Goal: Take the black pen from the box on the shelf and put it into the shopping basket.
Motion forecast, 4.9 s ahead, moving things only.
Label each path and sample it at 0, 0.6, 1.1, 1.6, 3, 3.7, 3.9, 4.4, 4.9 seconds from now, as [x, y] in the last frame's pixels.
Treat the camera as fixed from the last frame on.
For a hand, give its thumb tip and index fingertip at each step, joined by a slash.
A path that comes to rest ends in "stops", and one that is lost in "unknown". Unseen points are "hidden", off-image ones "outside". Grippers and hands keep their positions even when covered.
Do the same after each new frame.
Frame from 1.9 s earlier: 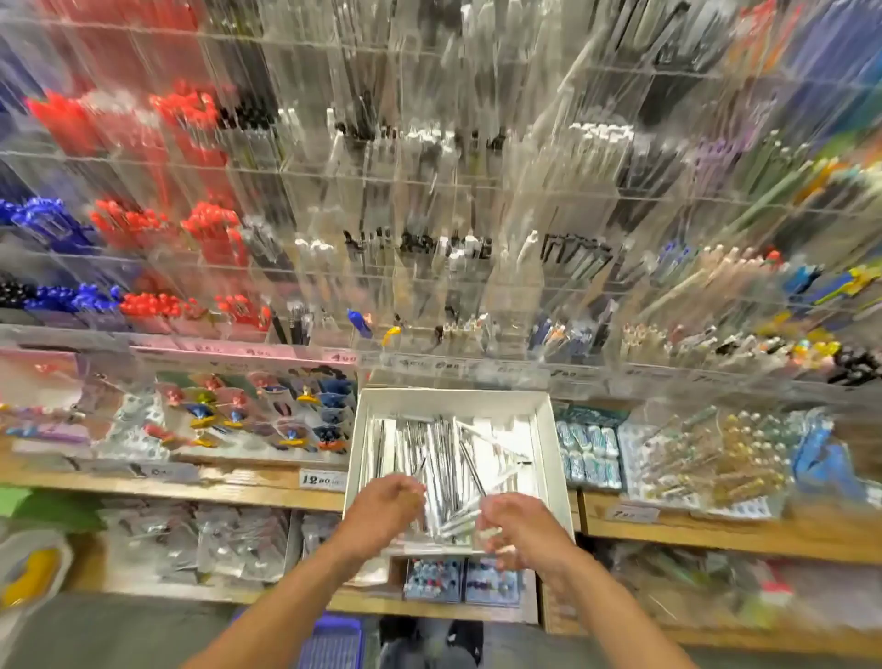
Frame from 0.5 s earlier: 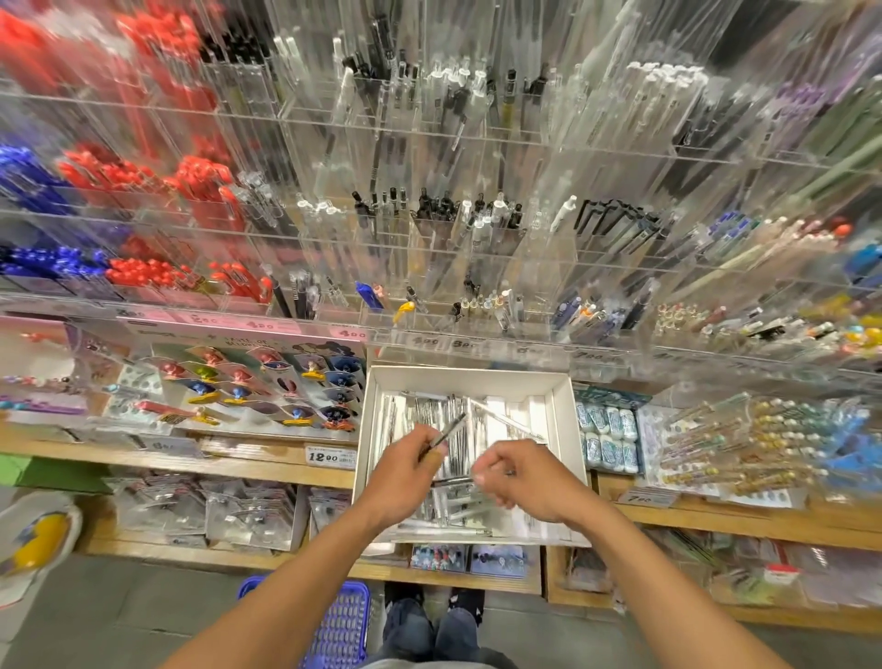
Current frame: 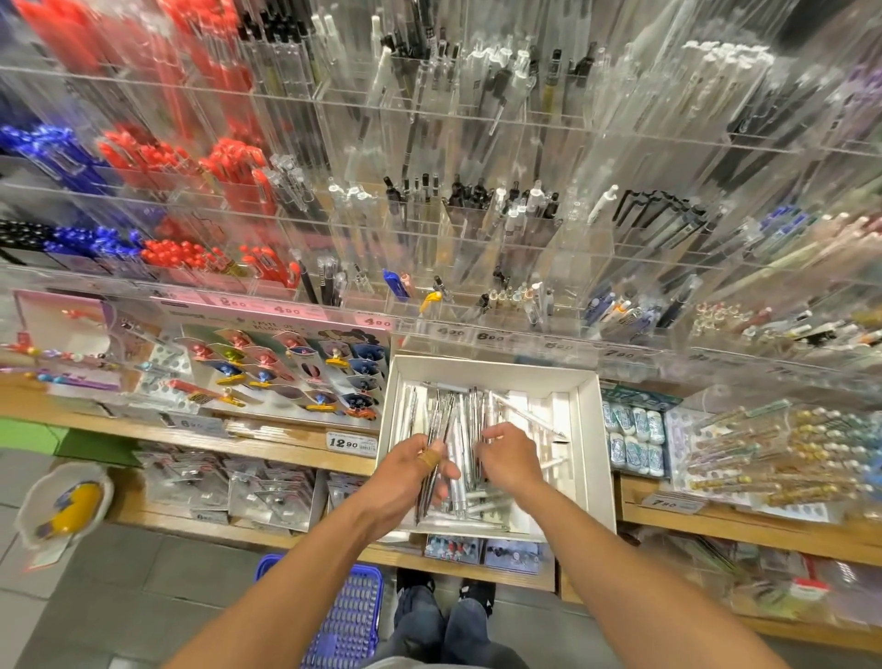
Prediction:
bunch of black pens: [434, 458] [414, 441] [413, 450] [406, 459] [416, 460] [395, 456] [389, 463] [393, 465] [417, 463]
left hand: [445, 442]/[449, 457] [433, 446]/[411, 445] [428, 430]/[430, 456] [428, 441]/[426, 461] [434, 438]/[440, 448] [429, 432]/[418, 448] [418, 439]/[420, 442] [424, 442]/[424, 446] [459, 434]/[435, 442]
right hand: [478, 440]/[483, 436] [471, 461]/[475, 481] [483, 457]/[476, 455] [487, 470]/[485, 464] [467, 465]/[469, 476] [442, 445]/[438, 446] [444, 418]/[444, 407] [438, 403]/[441, 422] [439, 430]/[438, 425]

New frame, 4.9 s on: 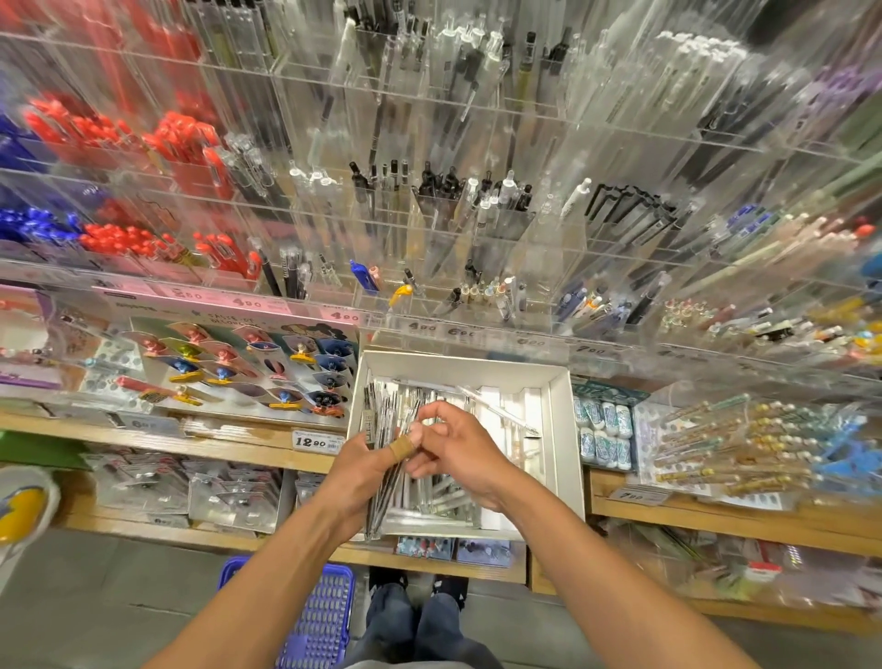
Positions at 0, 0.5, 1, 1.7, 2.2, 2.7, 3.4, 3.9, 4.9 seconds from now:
bunch of black pens: [386, 462] [374, 473] [373, 472] [386, 470] [385, 473] [381, 474] [383, 472] [366, 478] [401, 477]
left hand: [428, 433]/[406, 440] [402, 448]/[399, 454] [404, 447]/[398, 449] [426, 445]/[402, 444] [423, 462]/[413, 457] [417, 464]/[408, 460] [425, 464]/[410, 454] [404, 466]/[403, 456] [437, 470]/[443, 474]
right hand: [409, 428]/[408, 423] [465, 427]/[456, 410] [442, 428]/[439, 424] [437, 410]/[445, 408] [460, 410]/[451, 400] [445, 426]/[445, 430] [410, 399]/[410, 400] [416, 411]/[424, 417] [417, 447]/[425, 435]

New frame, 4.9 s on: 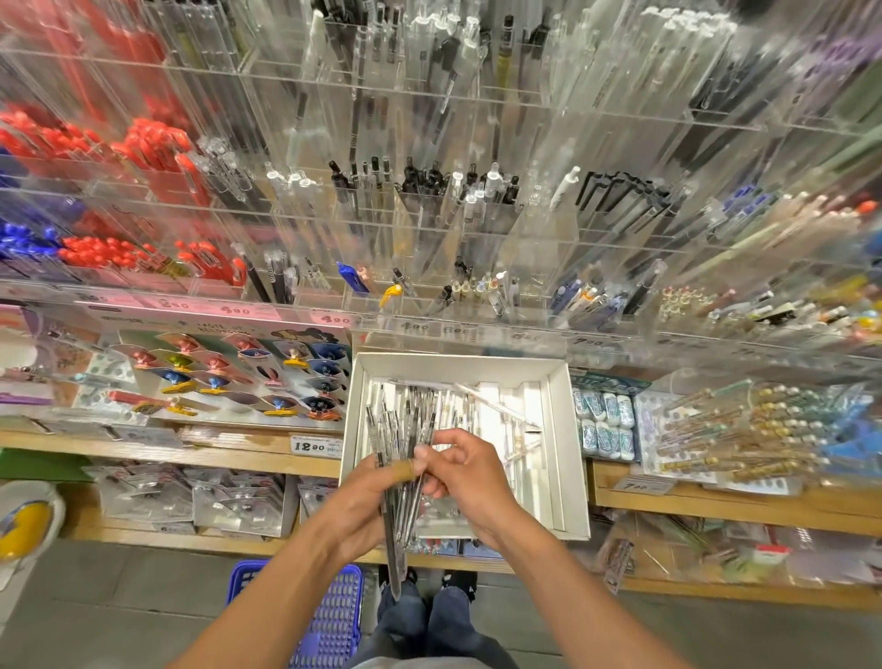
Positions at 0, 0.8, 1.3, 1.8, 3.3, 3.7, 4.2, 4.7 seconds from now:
bunch of black pens: [400, 480] [385, 470] [383, 477] [347, 493] outside [307, 626] [302, 609] [302, 611]
single black pen: hidden hidden [469, 410] [456, 426] [291, 621] [315, 586] [310, 586] hidden
left hand: [435, 472]/[443, 474] [420, 470]/[378, 436] [411, 464]/[393, 445] [376, 472]/[381, 457] outside [305, 616]/[298, 625] [295, 605]/[281, 621] [325, 611]/[322, 627]
right hand: [414, 450]/[423, 436] [478, 408]/[471, 406] [470, 394]/[472, 400] [443, 383]/[433, 379] [279, 624]/[273, 621] [304, 587]/[301, 583] [308, 583]/[295, 571] [319, 595]/[312, 576]

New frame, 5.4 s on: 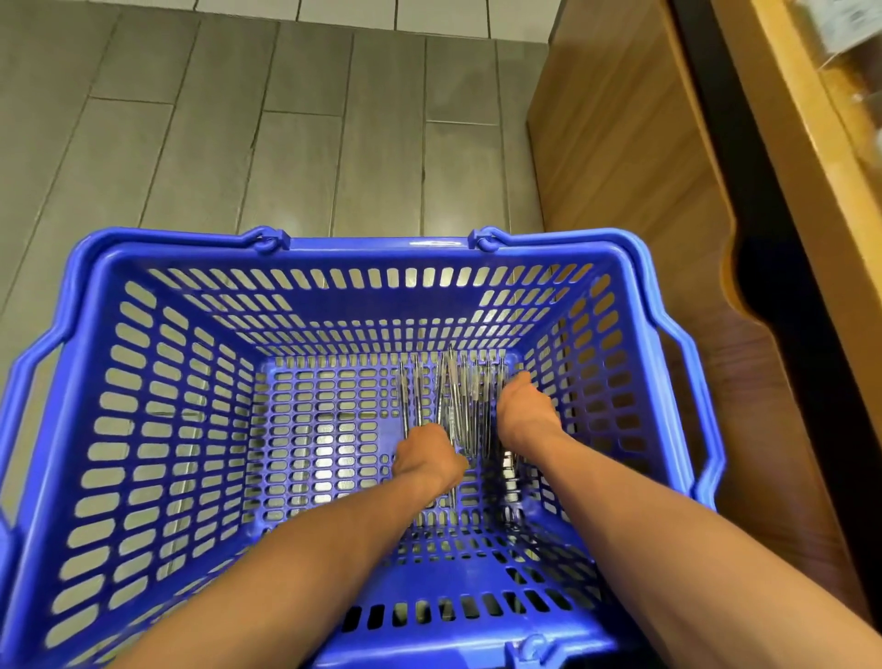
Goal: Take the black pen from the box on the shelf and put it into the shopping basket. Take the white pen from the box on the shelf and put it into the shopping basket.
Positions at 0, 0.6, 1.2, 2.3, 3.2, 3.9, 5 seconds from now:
left hand: [452, 459]/[444, 464] [402, 411]/[392, 428] [426, 418]/[420, 401] unknown
right hand: [519, 420]/[528, 367] [493, 413]/[520, 365] [498, 419]/[512, 366] unknown

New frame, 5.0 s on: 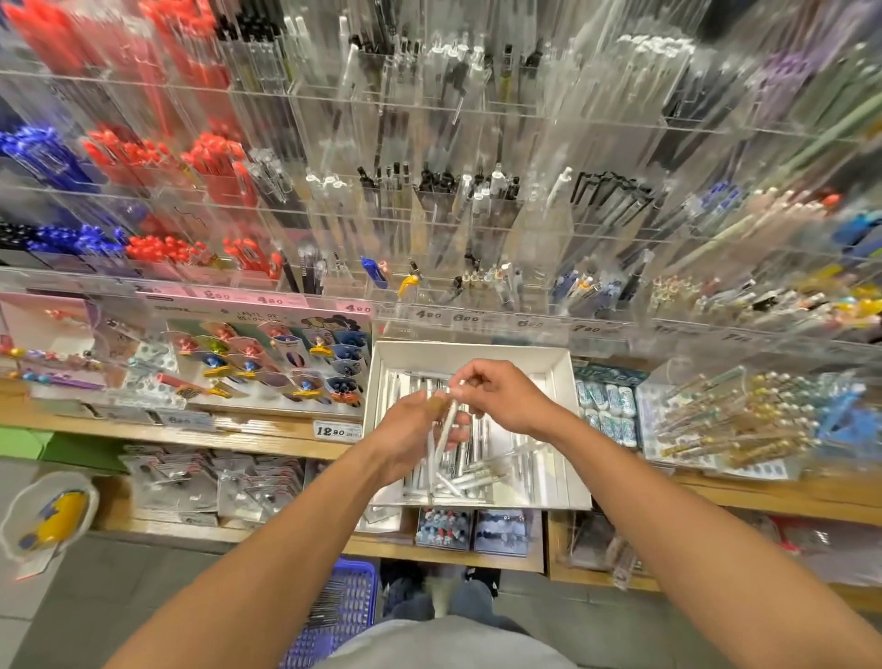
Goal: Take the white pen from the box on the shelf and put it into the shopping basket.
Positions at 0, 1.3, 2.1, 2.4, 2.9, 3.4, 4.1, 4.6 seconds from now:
bunch of white pens: [436, 439] [362, 449] [398, 435] [392, 443] [415, 442] [385, 457] [385, 451] [363, 453]
left hand: [445, 390]/[463, 402] [384, 398]/[383, 409] [412, 384]/[412, 398] [399, 394]/[405, 402] [438, 393]/[428, 402] [403, 407]/[401, 409] [407, 399]/[406, 414] [378, 411]/[380, 409]
right hand: [449, 393]/[450, 389] [435, 464]/[437, 455] [461, 433]/[465, 432] [499, 467]/[498, 459] [432, 390]/[440, 399] [470, 462]/[469, 459] [425, 461]/[426, 455] [438, 425]/[447, 421]

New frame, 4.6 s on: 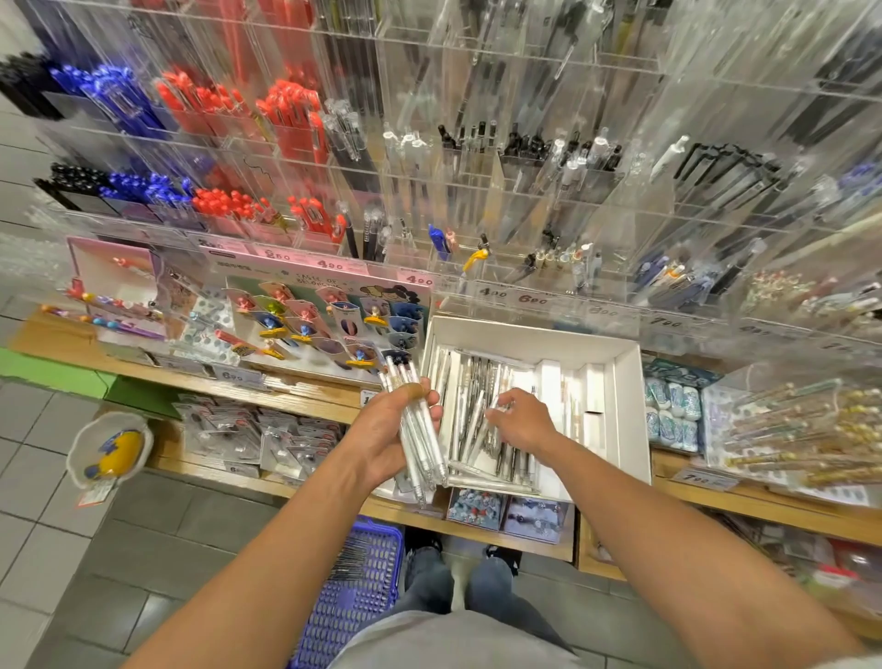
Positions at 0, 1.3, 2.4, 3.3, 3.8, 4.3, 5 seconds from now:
bunch of white pens: [416, 430] [434, 429] [419, 424] [397, 428] [429, 420] [395, 431] [444, 424]
left hand: [434, 390]/[436, 387] [458, 378]/[461, 389] [444, 387]/[443, 387] [415, 405]/[415, 402] [454, 386]/[457, 397] [420, 406]/[419, 402] [467, 388]/[481, 392]
right hand: [487, 408]/[496, 404] [472, 359]/[459, 345] [507, 410]/[505, 417] [478, 474]/[476, 474] [425, 417]/[442, 413] [473, 402]/[483, 391] [454, 375]/[464, 372]

